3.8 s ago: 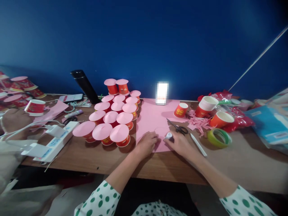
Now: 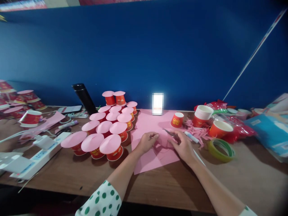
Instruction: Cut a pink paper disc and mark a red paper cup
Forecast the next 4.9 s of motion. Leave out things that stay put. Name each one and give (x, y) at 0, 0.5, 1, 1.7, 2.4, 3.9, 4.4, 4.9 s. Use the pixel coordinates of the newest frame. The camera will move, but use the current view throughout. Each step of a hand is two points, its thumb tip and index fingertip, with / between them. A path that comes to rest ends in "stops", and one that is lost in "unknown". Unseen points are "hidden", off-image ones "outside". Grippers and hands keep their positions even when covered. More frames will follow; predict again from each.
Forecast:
left hand: (160, 135)/(160, 137) (159, 133)/(157, 138) (160, 137)/(158, 139) (162, 136)/(159, 139) (163, 136)/(158, 138) (165, 137)/(160, 136) (165, 137)/(158, 131) (164, 139)/(157, 130)
right hand: (169, 138)/(170, 131) (172, 135)/(169, 136) (170, 138)/(170, 139) (169, 139)/(169, 137) (167, 138)/(169, 137) (165, 140)/(167, 136) stops

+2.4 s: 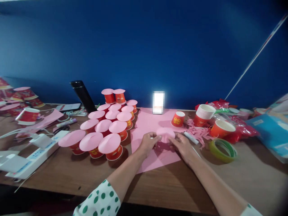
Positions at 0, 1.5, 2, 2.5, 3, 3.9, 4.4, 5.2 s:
left hand: (164, 135)/(159, 138) (166, 136)/(161, 136) (166, 137)/(158, 130) (165, 138)/(158, 129) stops
right hand: (168, 138)/(170, 137) (166, 139)/(167, 136) (165, 141)/(167, 135) (165, 141)/(167, 134) (165, 141)/(165, 133) (164, 141)/(165, 133) (163, 142)/(165, 133) (166, 141)/(167, 134)

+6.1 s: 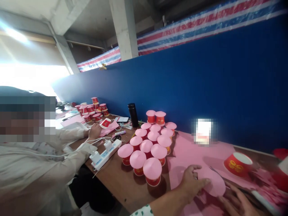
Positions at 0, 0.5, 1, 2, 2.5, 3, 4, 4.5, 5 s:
pink paper disc: (212, 182) (209, 181) (210, 178) (214, 186) (216, 185) (217, 186) (217, 185) (210, 183) (209, 183)
white glue stick: (267, 204) (267, 204) (267, 204) (266, 202) (229, 196) (226, 195) (228, 206) (262, 195) (276, 204)
left hand: (213, 182)/(201, 168) (189, 157)/(195, 161) (197, 162)/(213, 171) (216, 183)/(211, 176) (214, 181)/(211, 178) (218, 186)/(215, 183) (220, 190)/(216, 181) (198, 170)/(199, 168) (201, 174)/(203, 172)

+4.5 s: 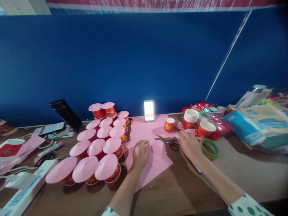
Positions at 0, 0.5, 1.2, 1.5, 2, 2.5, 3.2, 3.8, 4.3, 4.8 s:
pink paper disc: (156, 148) (156, 148) (157, 146) (155, 152) (158, 153) (158, 153) (153, 149) (149, 146) stops
black-handled scissors: (171, 142) (171, 142) (171, 142) (171, 142) (171, 142) (171, 142) (170, 142) (166, 143) (163, 149) (162, 151)
left hand: (148, 144)/(149, 142) (150, 145)/(151, 143) (151, 142)/(148, 136) (156, 151)/(154, 142) (158, 152)/(158, 145) (159, 153)/(158, 145) (153, 145)/(153, 142) (148, 142)/(149, 141) stops
right hand: (180, 140)/(176, 134) (160, 151)/(157, 139) (159, 150)/(159, 136) (158, 157)/(156, 139) (162, 156)/(160, 136) (164, 149)/(163, 133) (175, 145)/(173, 144) (164, 147)/(161, 140) (161, 154)/(156, 146) (161, 155)/(156, 149)

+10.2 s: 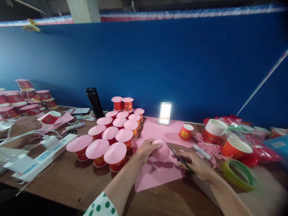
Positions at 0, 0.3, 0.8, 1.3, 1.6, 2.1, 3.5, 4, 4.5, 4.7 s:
pink paper disc: (161, 150) (161, 151) (161, 151) (161, 151) (160, 152) (160, 153) (160, 141) (162, 142) (158, 144) (159, 146)
left hand: (162, 144)/(161, 144) (163, 145)/(162, 145) (163, 146)/(162, 146) (164, 147)/(163, 146) (164, 147)/(163, 146) (164, 148)/(162, 147) (157, 139)/(155, 135) (159, 141)/(157, 136) (162, 145)/(159, 137) (164, 148)/(162, 139)
right hand: (176, 162)/(171, 157) (176, 163)/(171, 157) (176, 162)/(171, 158) (177, 163)/(173, 160) (177, 164)/(173, 160) (178, 165)/(173, 161) (186, 151)/(185, 151) (185, 149)/(185, 149) (180, 152)/(177, 144) (180, 152)/(177, 145)

